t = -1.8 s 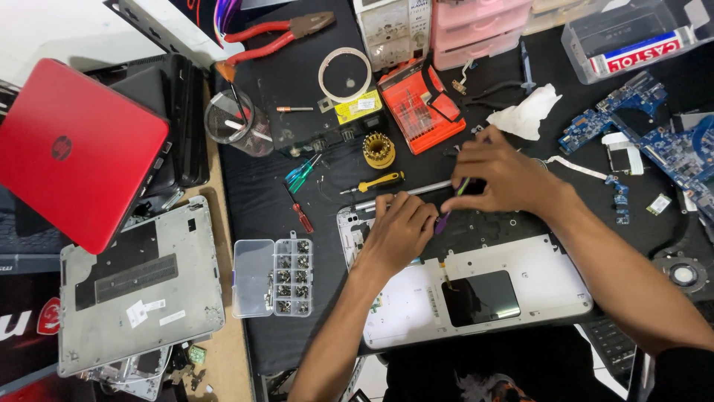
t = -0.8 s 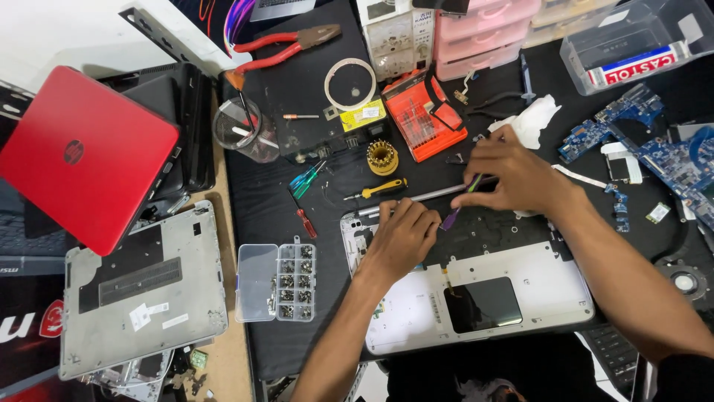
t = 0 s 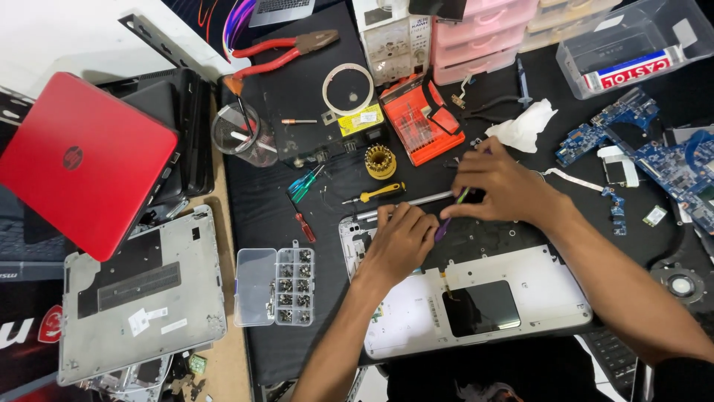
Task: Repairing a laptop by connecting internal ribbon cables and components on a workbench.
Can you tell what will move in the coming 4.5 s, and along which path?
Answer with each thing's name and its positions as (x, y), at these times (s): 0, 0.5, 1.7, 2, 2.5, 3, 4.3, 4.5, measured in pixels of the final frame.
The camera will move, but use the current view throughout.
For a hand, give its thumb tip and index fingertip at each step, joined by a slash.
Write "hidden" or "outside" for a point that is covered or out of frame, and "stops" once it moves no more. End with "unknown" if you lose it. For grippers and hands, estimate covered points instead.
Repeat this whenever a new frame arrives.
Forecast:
right hand: (439, 216)/(458, 199) (444, 211)/(463, 193) (449, 205)/(467, 189) (448, 206)/(467, 190) (442, 211)/(461, 196) (447, 207)/(465, 190) (447, 205)/(468, 190) (439, 218)/(457, 202)

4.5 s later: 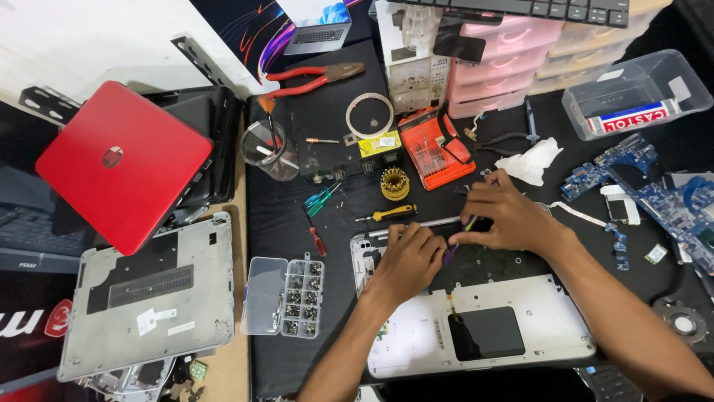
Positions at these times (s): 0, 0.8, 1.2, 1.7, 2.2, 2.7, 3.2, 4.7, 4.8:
purple and green toothbrush: (470, 223) (477, 217) (480, 213) (470, 220) (480, 211) (474, 218) (472, 221) (464, 229) (468, 228)
left hand: (445, 249)/(438, 251) (445, 249)/(440, 249) (444, 248)/(440, 247) (443, 248)/(439, 247) (444, 247)/(440, 247) (445, 248)/(439, 248) (445, 247)/(440, 249) (436, 236)/(435, 233) (439, 236)/(438, 233)
right hand: (447, 240)/(465, 227) (453, 233)/(474, 219) (457, 226)/(478, 214) (448, 236)/(466, 222) (457, 227)/(476, 212) (453, 235)/(471, 221) (452, 239)/(470, 224) (444, 244)/(452, 231) (446, 244)/(451, 233)

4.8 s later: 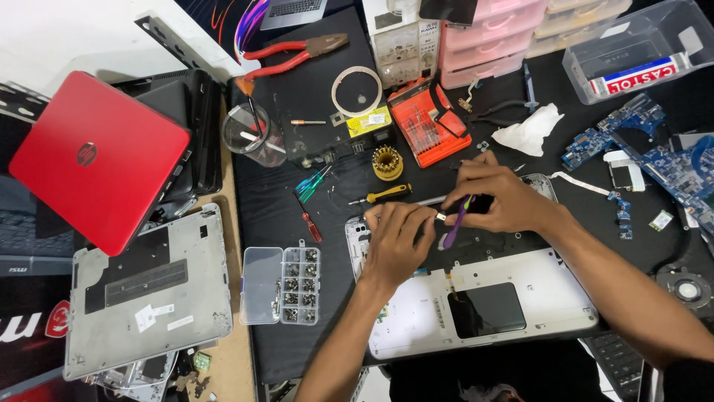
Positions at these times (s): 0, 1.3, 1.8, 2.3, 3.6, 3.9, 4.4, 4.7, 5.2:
purple and green toothbrush: (465, 205) (477, 185) (475, 189) (484, 181) (486, 182) (483, 187) (488, 182) (481, 188) (488, 181)
left hand: (435, 216)/(433, 213) (442, 224)/(440, 223) (443, 223)/(442, 222) stops
right hand: (443, 223)/(447, 211) (456, 204)/(478, 189) (451, 210)/(471, 194) (462, 201)/(476, 187) (462, 205)/(476, 187) (458, 213)/(473, 193) (465, 204)/(479, 185) (457, 211)/(474, 193) (463, 201)/(481, 186)

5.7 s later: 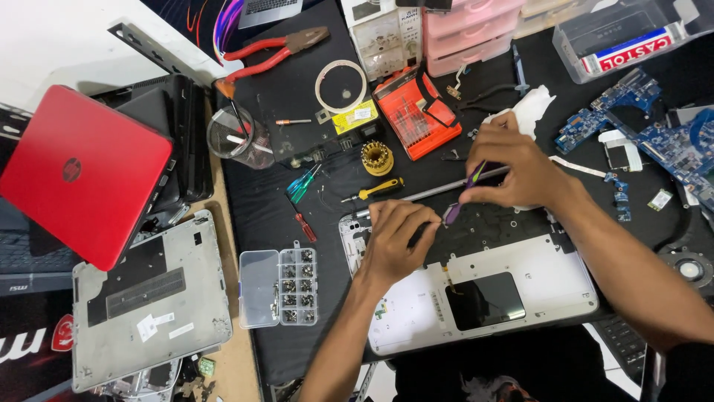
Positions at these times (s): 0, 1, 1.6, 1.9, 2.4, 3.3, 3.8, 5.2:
purple and green toothbrush: (476, 173) (476, 171) (472, 174) (471, 176) (465, 184) (473, 177) (469, 181) (474, 174)

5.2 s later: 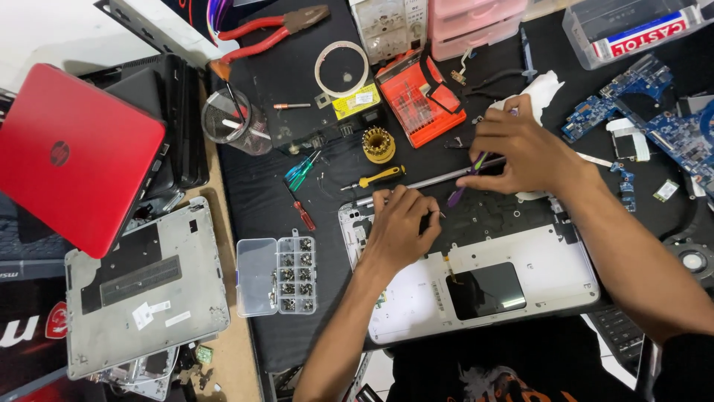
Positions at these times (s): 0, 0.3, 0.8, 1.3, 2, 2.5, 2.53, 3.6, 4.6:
purple and green toothbrush: (479, 162) (473, 168) (471, 170) (470, 172) (474, 168) (477, 163) (475, 165) (480, 168) (481, 176)
right hand: (454, 179)/(478, 163) (450, 186)/(472, 169) (449, 187)/(472, 171) (447, 192)/(469, 173) (448, 184)/(472, 169) (450, 179)/(476, 163) (449, 183)/(474, 167) (455, 191)/(472, 173) (457, 201)/(473, 181)

